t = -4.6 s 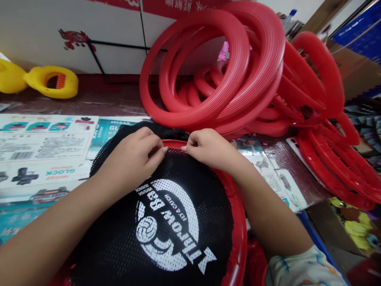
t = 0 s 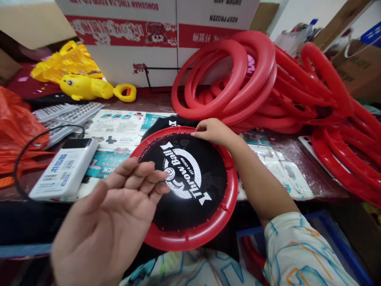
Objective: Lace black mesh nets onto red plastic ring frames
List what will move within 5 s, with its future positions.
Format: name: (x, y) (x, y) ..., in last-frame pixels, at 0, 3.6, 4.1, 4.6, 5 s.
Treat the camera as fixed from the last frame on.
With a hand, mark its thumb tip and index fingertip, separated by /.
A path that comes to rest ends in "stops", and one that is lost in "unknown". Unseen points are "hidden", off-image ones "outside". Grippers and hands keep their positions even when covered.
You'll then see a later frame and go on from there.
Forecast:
red plastic ring frame: (182, 188) hidden (115, 43) (120, 58) (116, 52)
black Throw Ball mesh net: (182, 179) hidden (126, 51) (124, 61) (133, 47)
ribbed red ring cover: (210, 80) hidden (140, 23) (137, 50) (122, 40)

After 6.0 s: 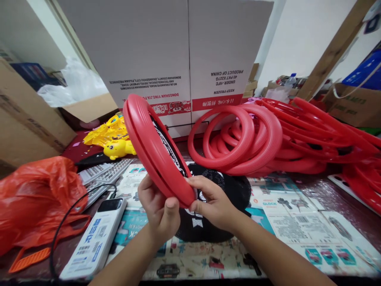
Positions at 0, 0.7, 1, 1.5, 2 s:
red plastic ring frame: (155, 156) (160, 152) (178, 149) (176, 231) (173, 211)
black Throw Ball mesh net: (167, 149) (173, 147) (188, 149) (183, 205) (178, 194)
ribbed red ring cover: (161, 150) (168, 149) (181, 148) (176, 222) (174, 203)
left hand: (172, 202)/(159, 173) (192, 185)/(167, 170) (171, 177)/(154, 159) unknown
right hand: (188, 211)/(184, 183) (184, 205)/(178, 185) (187, 198)/(183, 174) (223, 191)/(227, 174) (203, 202)/(204, 191)

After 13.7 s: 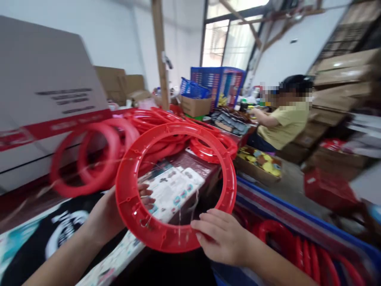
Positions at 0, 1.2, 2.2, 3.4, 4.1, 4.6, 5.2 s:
red plastic ring frame: (176, 187) outside outside outside outside outside outside
right hand: (202, 229)/(193, 226) (58, 222)/(58, 224) (63, 198)/(67, 204) (74, 210)/(82, 208) (75, 201)/(83, 207) (74, 203)/(89, 200) (79, 199)/(84, 203)

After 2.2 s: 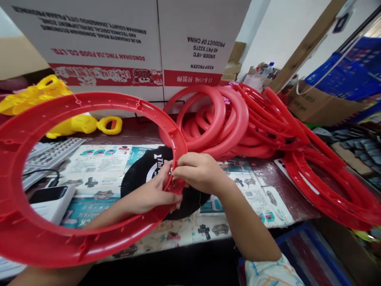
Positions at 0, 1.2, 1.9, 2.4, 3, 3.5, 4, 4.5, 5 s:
red plastic ring frame: (89, 176) (104, 179) (112, 183) (100, 186) (109, 184) (110, 180) (107, 193) (109, 192) (107, 184)
left hand: (185, 194)/(183, 166) (177, 188)/(176, 169) (178, 200)/(180, 172) (179, 184)/(177, 174) (184, 195)/(178, 176) (179, 186)/(175, 182) (179, 196)/(175, 178) (178, 203)/(180, 180) (177, 189)/(177, 180)
right hand: (177, 171)/(175, 175) (171, 178)/(175, 179) (178, 173)/(178, 180) (174, 173)/(181, 174) (179, 172)/(178, 175) (177, 176)/(177, 180) (176, 176)/(180, 176) (177, 175)/(176, 178) (173, 180)/(179, 181)

